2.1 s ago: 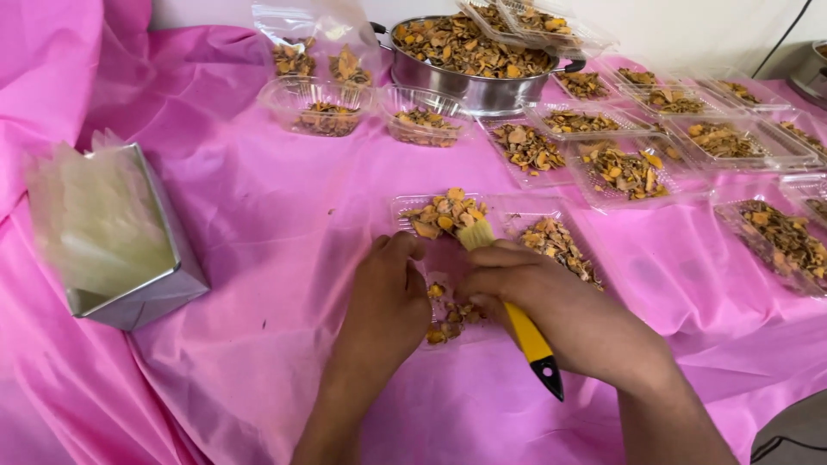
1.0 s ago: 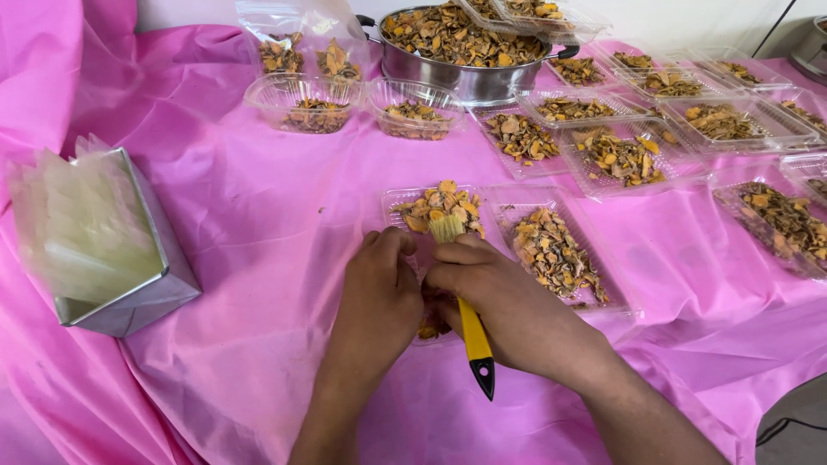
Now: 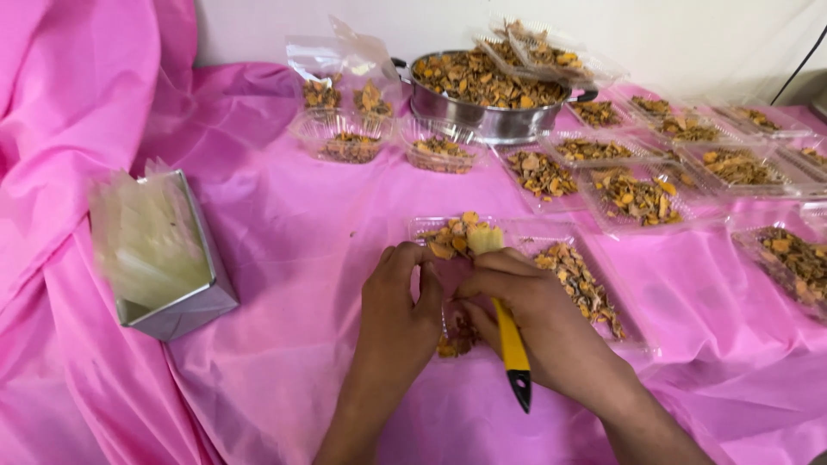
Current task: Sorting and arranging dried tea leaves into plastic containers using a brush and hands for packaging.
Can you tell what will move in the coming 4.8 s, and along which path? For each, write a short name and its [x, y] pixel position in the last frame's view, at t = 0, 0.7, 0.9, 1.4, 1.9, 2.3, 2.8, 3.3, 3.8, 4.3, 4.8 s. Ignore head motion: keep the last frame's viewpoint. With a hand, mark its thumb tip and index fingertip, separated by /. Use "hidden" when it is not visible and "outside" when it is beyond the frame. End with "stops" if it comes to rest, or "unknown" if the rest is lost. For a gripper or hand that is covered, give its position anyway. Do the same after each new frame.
yellow-handled paintbrush: [505, 320] [540, 315] [534, 312] [537, 305] [553, 309] [567, 343] [534, 332] [572, 302] [573, 324] [557, 306] [541, 296]
small orange dried slice: hidden [464, 273] [464, 275] [466, 278] [457, 275] [451, 271] [460, 279] [487, 286] [466, 281] [470, 280] hidden
left hand: [425, 275]/[435, 279] [461, 277]/[474, 288] [459, 282]/[473, 288] [467, 291]/[478, 293] [449, 291]/[444, 303] [448, 286]/[437, 300] [455, 296]/[456, 312] [458, 286]/[461, 294] [457, 291]/[454, 306] [467, 288]/[463, 302] [432, 278]/[440, 284]
right hand: [457, 304]/[460, 311] [479, 284]/[475, 272] [479, 282]/[472, 272] [480, 281]/[480, 283] [506, 279]/[503, 233] [504, 296]/[504, 289] [489, 299]/[470, 285] [495, 280]/[497, 276] [511, 281]/[519, 244] [492, 278]/[472, 268] [484, 271]/[490, 297]

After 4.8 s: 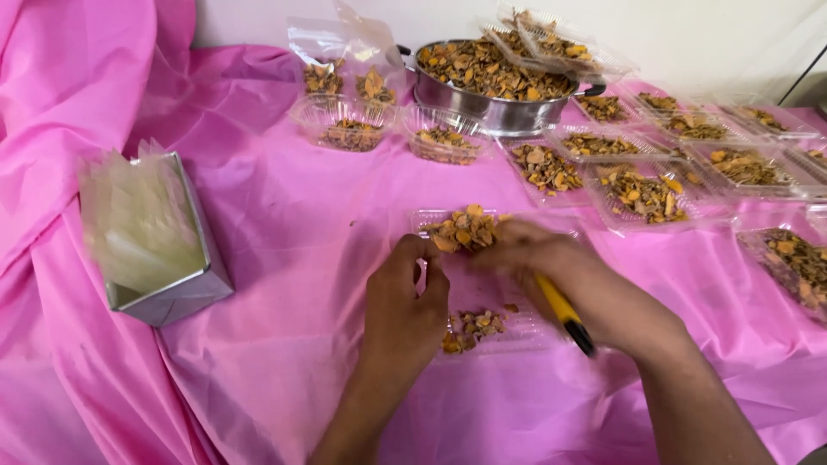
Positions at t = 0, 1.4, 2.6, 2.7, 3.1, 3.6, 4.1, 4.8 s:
yellow-handled paintbrush: [545, 287] [569, 308] [566, 319] [576, 308] [594, 317] [578, 321] [559, 336] [562, 301]
brown dried slice: hidden [481, 267] [449, 270] [454, 266] [454, 263] [450, 264] [464, 270] [486, 278]
left hand: [432, 265]/[441, 272] [476, 281]/[487, 288] [468, 281]/[459, 288] [446, 285]/[437, 292] [444, 279]/[435, 291] [449, 273]/[432, 292] [453, 279]/[458, 290] [466, 279]/[461, 295]
right hand: [487, 259]/[492, 287] [497, 283]/[495, 260] [501, 300]/[498, 271] [516, 290]/[512, 289] [529, 281]/[520, 261] [519, 291]/[515, 293] [509, 305]/[502, 289] [503, 281]/[492, 271]

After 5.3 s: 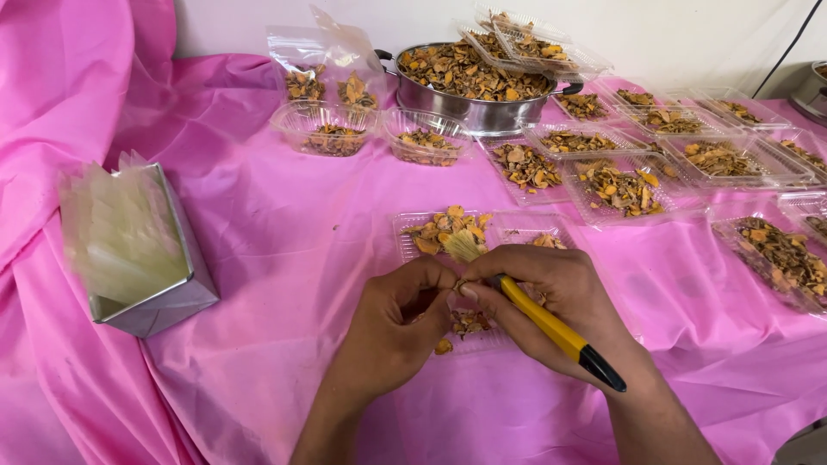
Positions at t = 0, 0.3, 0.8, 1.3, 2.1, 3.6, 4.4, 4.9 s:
yellow-handled paintbrush: [527, 306] [525, 309] [562, 316] [520, 316] [520, 251] [531, 289] [524, 343] [545, 322]
brown dried slice: [457, 284] [458, 289] [428, 263] [429, 266] hidden hidden hidden hidden
round orange dried slice: [443, 346] [443, 346] [443, 346] [443, 346] [443, 346] [464, 275] [431, 259] [426, 258]
left hand: [452, 294]/[465, 307] [448, 308]/[456, 316] [417, 276]/[410, 293] [428, 273]/[423, 287] [427, 274]/[435, 279] [455, 284]/[461, 282] [428, 271]/[430, 279] [427, 269]/[430, 273]
right hand: [462, 290]/[465, 286] [463, 294]/[471, 295] [496, 285]/[499, 277] [473, 290]/[470, 283] [473, 241]/[475, 247] [472, 287]/[483, 276] [476, 313]/[481, 308] [503, 281]/[519, 255]

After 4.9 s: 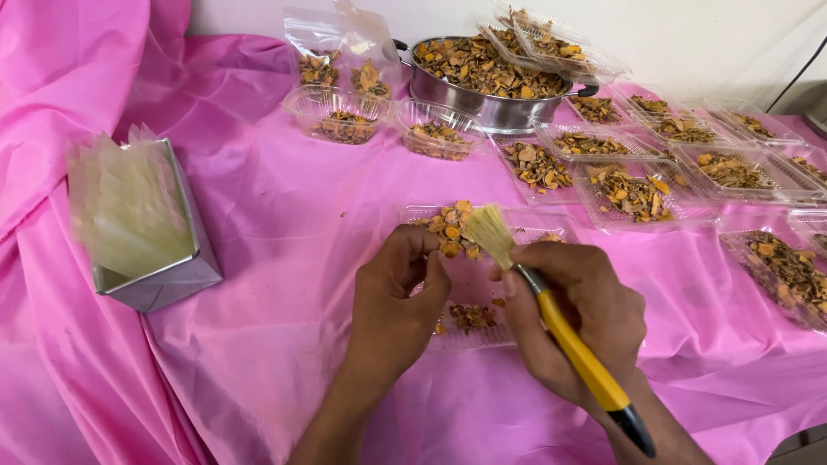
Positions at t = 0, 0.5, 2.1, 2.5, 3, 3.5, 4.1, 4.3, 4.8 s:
yellow-handled paintbrush: [556, 320] [538, 347] [566, 309] [557, 289] [587, 294] hidden hidden hidden [529, 275]
round orange dried slice: [435, 251] [437, 249] [446, 259] [457, 260] [449, 260] [449, 260] [449, 260] [449, 260] hidden
left hand: [436, 261]/[439, 266] [433, 257]/[437, 267] [438, 261]/[431, 283] [451, 265]/[450, 284] [418, 266]/[429, 264] [422, 272]/[435, 257] [414, 279]/[433, 264] [412, 281]/[430, 264] [410, 286]/[430, 268]
right hand: [514, 277]/[533, 252] [487, 306]/[486, 316] [509, 281]/[514, 281] [503, 259]/[481, 243] [441, 239]/[424, 216] unknown

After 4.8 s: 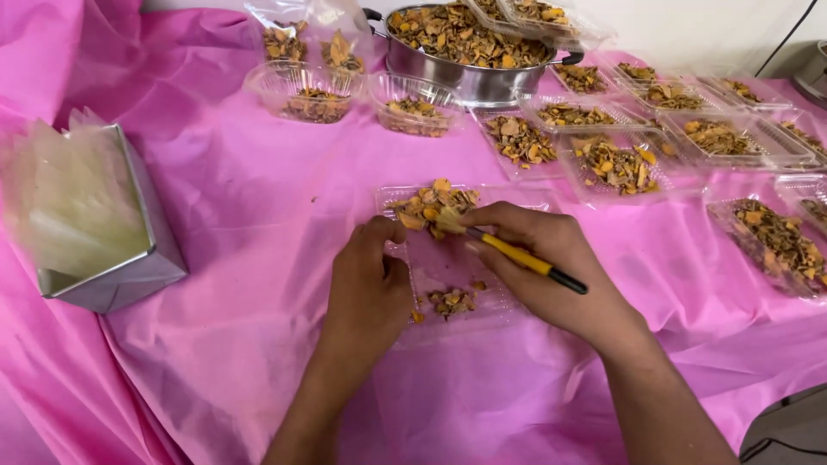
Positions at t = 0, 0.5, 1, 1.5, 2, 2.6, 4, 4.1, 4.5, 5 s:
yellow-handled paintbrush: [507, 249] [539, 270] [519, 278] [517, 280] [504, 289] [510, 269] [494, 286] [475, 267] [503, 256] [492, 281]
small orange-brown dried piece: hidden hidden hidden hidden hidden [450, 256] [415, 245] [415, 247] [433, 245] [422, 262]
left hand: [386, 267]/[407, 247] [386, 267]/[408, 252] [396, 261]/[410, 260] [403, 263]/[414, 265] [403, 265]/[406, 275] [434, 263]/[450, 263] [405, 251]/[412, 260] [407, 249]/[412, 263] [431, 258]/[427, 268] [414, 261]/[435, 270]
right hand: [473, 251]/[456, 223] [513, 296]/[479, 275] [480, 288]/[478, 289] [474, 297]/[481, 295] [484, 297]/[480, 298] [466, 254]/[456, 250] [448, 260]/[433, 248] [431, 259]/[424, 243] [448, 249]/[443, 241] [443, 276]/[436, 250]

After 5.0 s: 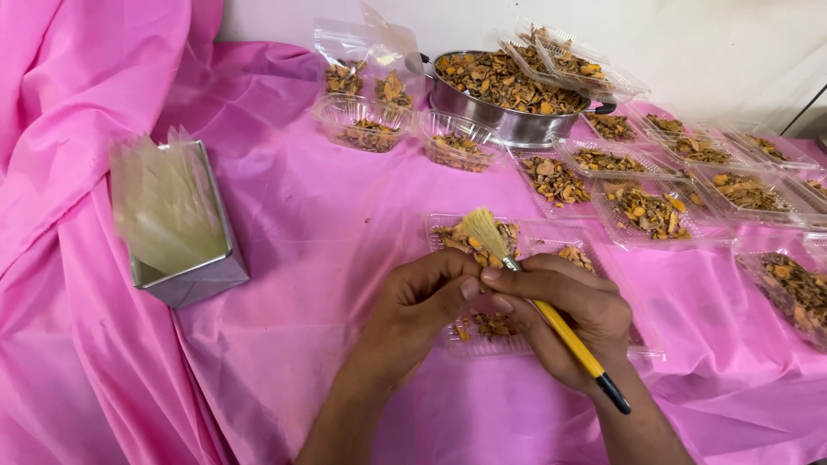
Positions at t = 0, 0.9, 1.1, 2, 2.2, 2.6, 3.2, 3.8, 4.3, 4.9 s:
yellow-handled paintbrush: [544, 307] [598, 291] [537, 286] [500, 319] [500, 320] [550, 284] [540, 293] [575, 341] [543, 305] [552, 301]
small orange-brown dried piece: [482, 285] [466, 262] [484, 271] hidden hidden hidden hidden hidden hidden hidden
small orange dried piece: hidden hidden hidden hidden hidden [492, 273] [486, 275] [459, 266] [481, 278] [498, 289]
left hand: [479, 283]/[493, 293] [462, 271]/[459, 284] [478, 284]/[468, 293] [435, 272]/[447, 263] [439, 270]/[448, 264] [486, 281]/[496, 283] [478, 288]/[482, 297] [461, 280]/[460, 289] [473, 285]/[477, 295] [500, 294]/[499, 302]
right hand: [499, 299]/[493, 276] [555, 270]/[530, 267] [501, 276]/[488, 273] [461, 342]/[478, 339] [467, 337]/[480, 338] [501, 277]/[502, 270] [502, 278]/[496, 271] [549, 331]/[535, 306] [505, 289]/[500, 272] [510, 294]/[504, 288]

